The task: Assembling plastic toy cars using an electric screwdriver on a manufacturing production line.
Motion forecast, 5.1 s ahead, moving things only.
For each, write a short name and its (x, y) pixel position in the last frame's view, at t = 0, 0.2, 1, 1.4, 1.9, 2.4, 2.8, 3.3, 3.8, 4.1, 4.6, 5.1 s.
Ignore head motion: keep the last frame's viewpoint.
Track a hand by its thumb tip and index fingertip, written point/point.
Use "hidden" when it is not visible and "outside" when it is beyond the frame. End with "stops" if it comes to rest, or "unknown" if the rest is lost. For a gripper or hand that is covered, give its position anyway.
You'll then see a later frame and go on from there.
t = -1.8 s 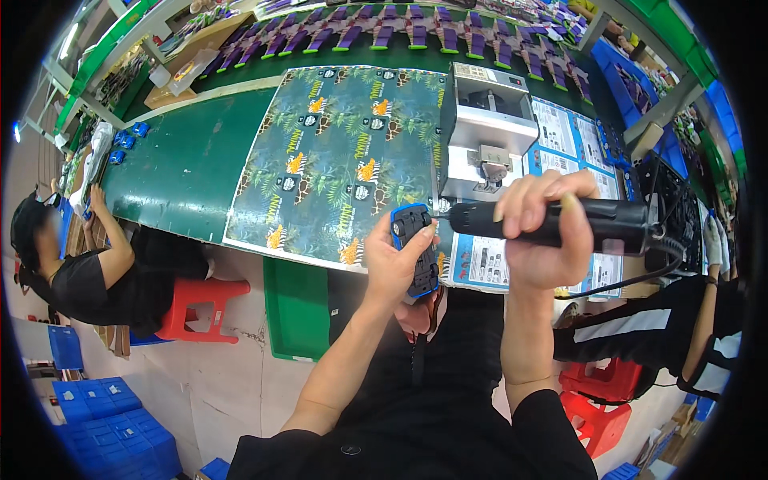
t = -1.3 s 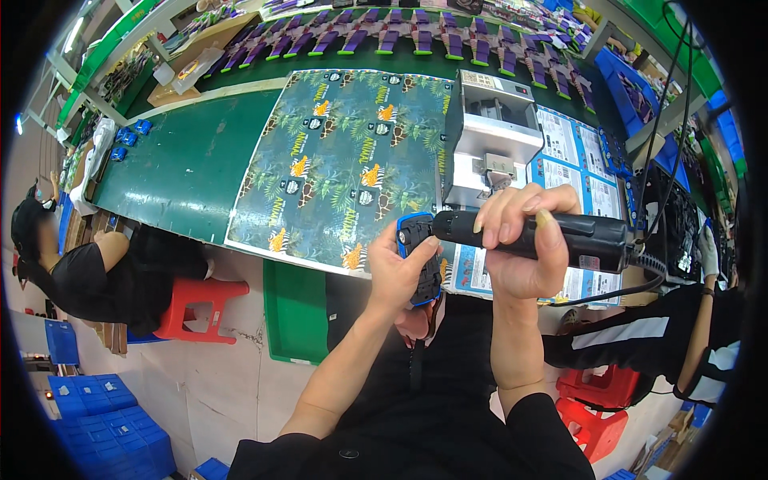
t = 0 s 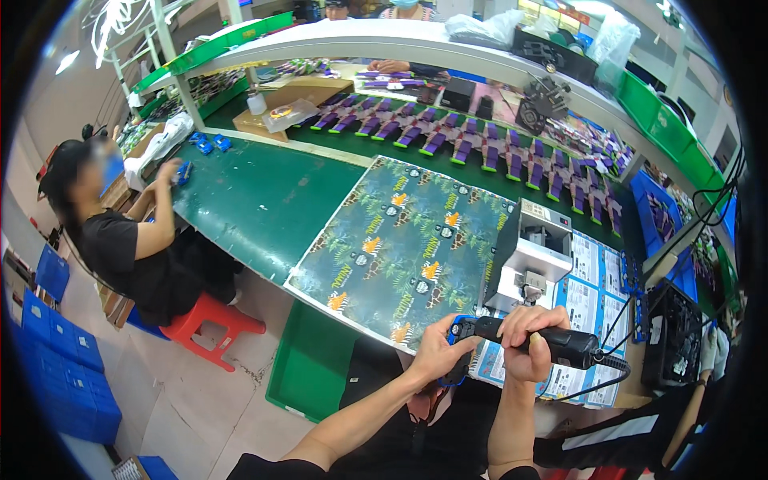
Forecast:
black electric screwdriver: (534, 338) (590, 356) (601, 306) (593, 287) (584, 275) (555, 337) (539, 331) (531, 338) (554, 358) (576, 355) (570, 353) (568, 352)
blue toy car: (456, 350) (456, 341) (406, 319) (465, 324) (466, 318) (463, 315) (461, 314) (468, 319) (462, 315) (455, 312) (456, 315) (456, 289)
left hand: (479, 341)/(476, 323) (482, 324)/(479, 311) (412, 314)/(418, 297) (476, 316)/(478, 306) (477, 323)/(473, 297) (476, 320)/(470, 295) (474, 318)/(472, 300) (479, 321)/(479, 302) (470, 303)/(476, 301) (445, 280)/(477, 291) (471, 318)/(476, 296) (465, 310)/(474, 268)
right hand: (535, 339)/(538, 325) (624, 368)/(605, 364) (602, 289)/(605, 285) (582, 265)/(587, 268) (571, 249)/(574, 260) (560, 325)/(548, 321) (518, 334)/(519, 325) (506, 351)/(512, 338) (541, 372)/(536, 343) (564, 350)/(567, 341) (558, 342)/(563, 339) (558, 342)/(563, 337)

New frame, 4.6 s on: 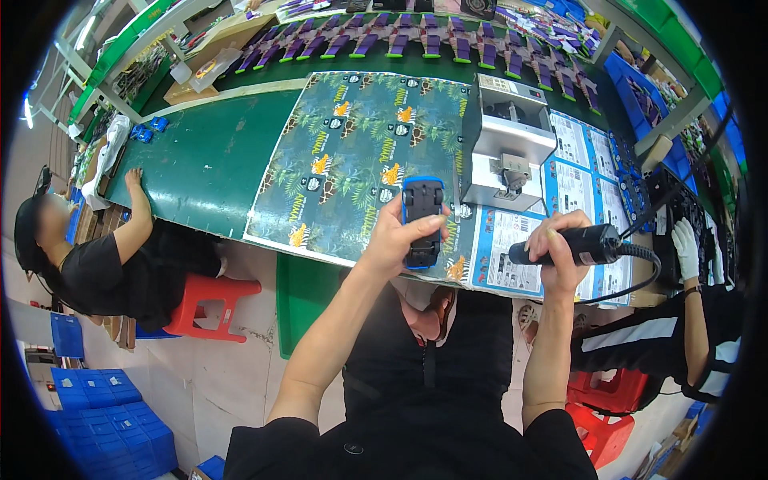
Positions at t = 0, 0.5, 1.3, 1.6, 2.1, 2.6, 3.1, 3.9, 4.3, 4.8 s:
black electric screwdriver: (566, 247) (564, 245) (568, 254) (621, 324) (646, 337) (643, 315) (607, 200) (577, 200) (540, 227) (523, 231)
blue toy car: (421, 222) (413, 193) (165, 122) stops
blue toy car: hidden hidden hidden hidden (634, 222) (499, 224) (408, 237) (439, 249) (443, 255) (443, 255)
left hand: (438, 221)/(439, 195) (428, 214)/(423, 162) (347, 231)/(334, 186) (558, 270)/(571, 240) (636, 211)/(619, 192) (497, 184)/(503, 185) (393, 196)/(415, 209) (455, 221)/(451, 216) (460, 229)/(457, 224) (462, 230)/(460, 223)
right hand: (548, 235)/(554, 230) (549, 234)/(554, 228) (562, 239)/(564, 236) (597, 346)/(602, 319) (645, 339)/(641, 321) (645, 312)/(635, 301) (622, 178)/(608, 172) (627, 176)/(595, 166) (558, 221)/(547, 203) (510, 234)/(521, 213)

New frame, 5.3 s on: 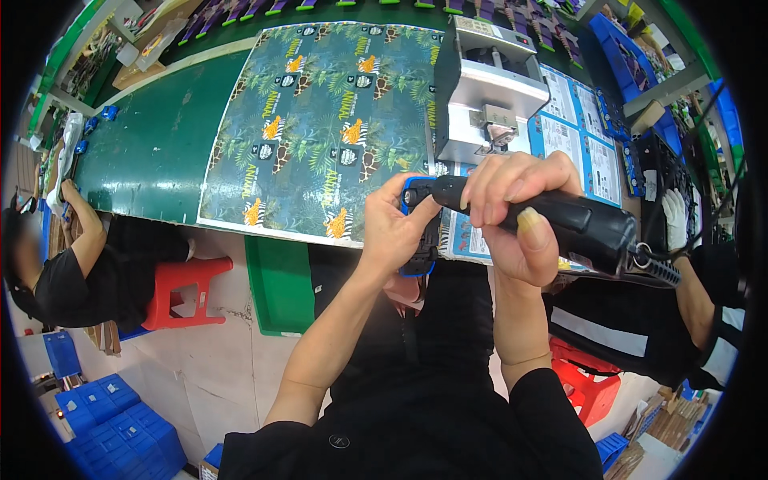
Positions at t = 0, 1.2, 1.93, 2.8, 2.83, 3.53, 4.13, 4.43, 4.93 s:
black electric screwdriver: (534, 212) (554, 213) (514, 229) (570, 218) (571, 219) (564, 207) (637, 230) (636, 235) (627, 225)
blue toy car: (419, 226) (396, 196) (399, 198) (363, 185) (378, 151) (128, 141) hidden hidden hidden
blue toy car: hidden hidden hidden hidden hidden hidden (613, 115) (593, 113) (630, 122)
left hand: (440, 198)/(437, 188) (406, 186)/(394, 155) (412, 188)/(404, 162) (346, 133)/(389, 133) (384, 155)/(401, 137) (239, 182)/(209, 154) (603, 138)/(590, 123) (598, 106)/(576, 85) (628, 119)/(616, 95)
right hand: (510, 226)/(523, 192) (574, 202)/(539, 189) (502, 267)/(491, 217) (543, 201)/(556, 191) (548, 201)/(560, 192) (550, 190)/(558, 187) (622, 214)/(626, 216) (616, 216)/(620, 217) (613, 206)/(613, 217)

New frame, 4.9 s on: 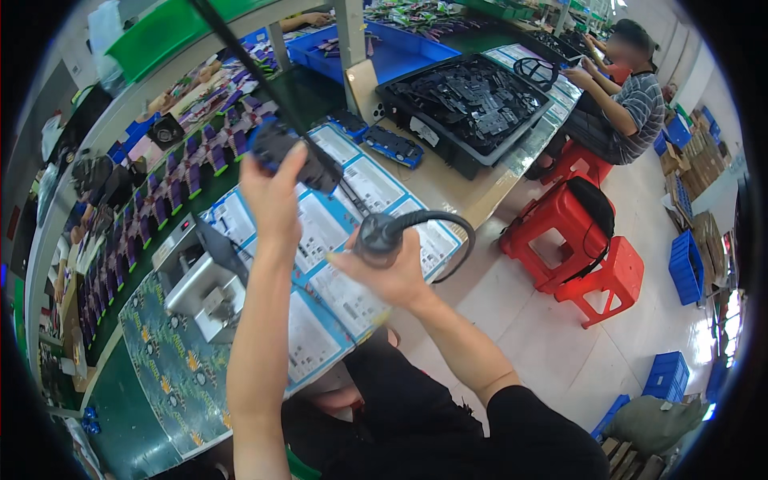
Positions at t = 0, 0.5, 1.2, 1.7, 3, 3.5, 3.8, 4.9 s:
black electric screwdriver: (378, 242) (216, 306) (187, 325) (200, 380) (181, 304) (203, 387) (203, 394) (201, 414)
blue toy car: (296, 157) (215, 416) (223, 409) (222, 414) (188, 416) (183, 421) (181, 426) (171, 427)
left hand: (298, 152)/(279, 145) (208, 386)/(217, 376) (235, 368)/(235, 357) (245, 368)/(243, 358) (225, 374)/(211, 357) (227, 371)/(210, 355) (228, 373)/(210, 357) (227, 365)/(220, 352)
right hand: (333, 258)/(357, 256) (183, 305)/(195, 291) (157, 311)/(170, 312) (183, 371)/(187, 365) (153, 296)/(166, 293) (184, 368)/(187, 371) (191, 385)/(191, 381) (206, 430)/(200, 406)

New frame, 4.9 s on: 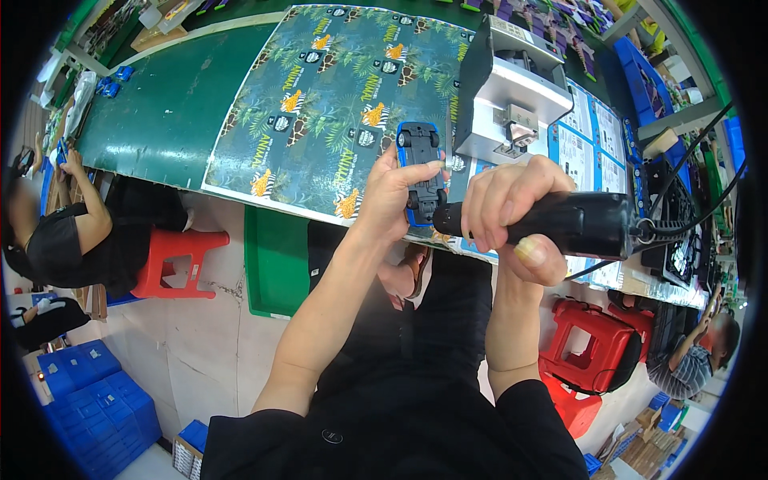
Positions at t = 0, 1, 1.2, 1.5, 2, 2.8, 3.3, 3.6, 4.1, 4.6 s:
black electric screwdriver: (538, 223) (590, 213) (600, 231) (646, 259) (635, 234) (634, 245) (633, 254) (642, 219) (608, 133) (637, 178)
blue toy car: (421, 174) (119, 90) (119, 90) hidden hidden hidden hidden hidden hidden hidden
blue toy car: hidden hidden hidden hidden (615, 135) (599, 169) (615, 176) (434, 153) (431, 189) (474, 199)
left hand: (439, 167)/(430, 146) (262, 145)/(243, 99) (397, 158)/(413, 108) (617, 168)/(628, 158) (627, 138)/(612, 120) (603, 179)/(588, 160) (614, 193)/(610, 159) (460, 144)/(456, 106) (443, 162)/(439, 159) (482, 171)/(474, 157)
right hand: (530, 248)/(514, 205) (600, 194)/(592, 189) (616, 221)/(607, 213) (634, 238)/(640, 239) (631, 229)/(632, 233) (615, 224)/(627, 227) (630, 230)/(634, 234) (659, 200)/(658, 201) (592, 91)/(593, 106) (673, 148)/(654, 156)

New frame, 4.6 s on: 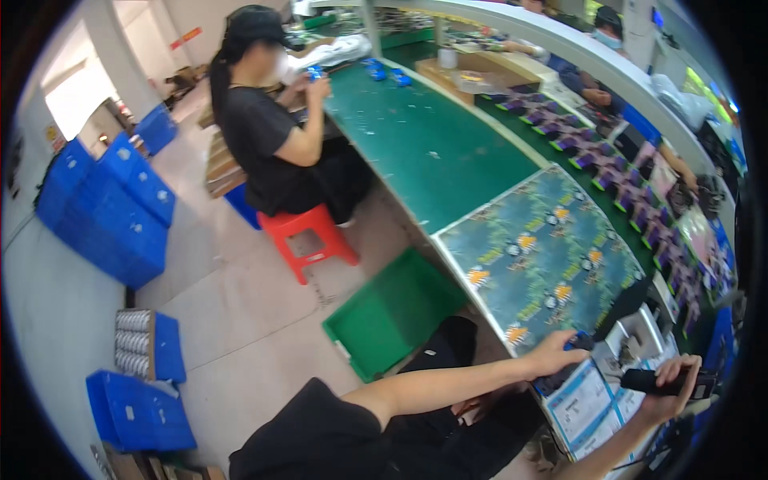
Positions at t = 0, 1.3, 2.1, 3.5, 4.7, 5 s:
black electric screwdriver: (666, 382) (630, 344) (638, 348) (632, 358) (634, 382) (634, 382)
blue toy car: (562, 364) (544, 350) (542, 349) (544, 352) (475, 434) (471, 432)
left hand: (578, 347)/(578, 336) (564, 346)/(566, 335) (555, 304)/(568, 328) (567, 349)/(569, 337) (481, 445)/(487, 437) (474, 445)/(484, 434)
right hand: (697, 364)/(683, 368) (623, 330)/(625, 327) (634, 342)/(634, 327) (611, 342)/(620, 335) (488, 438)/(495, 438) (486, 429)/(491, 427)

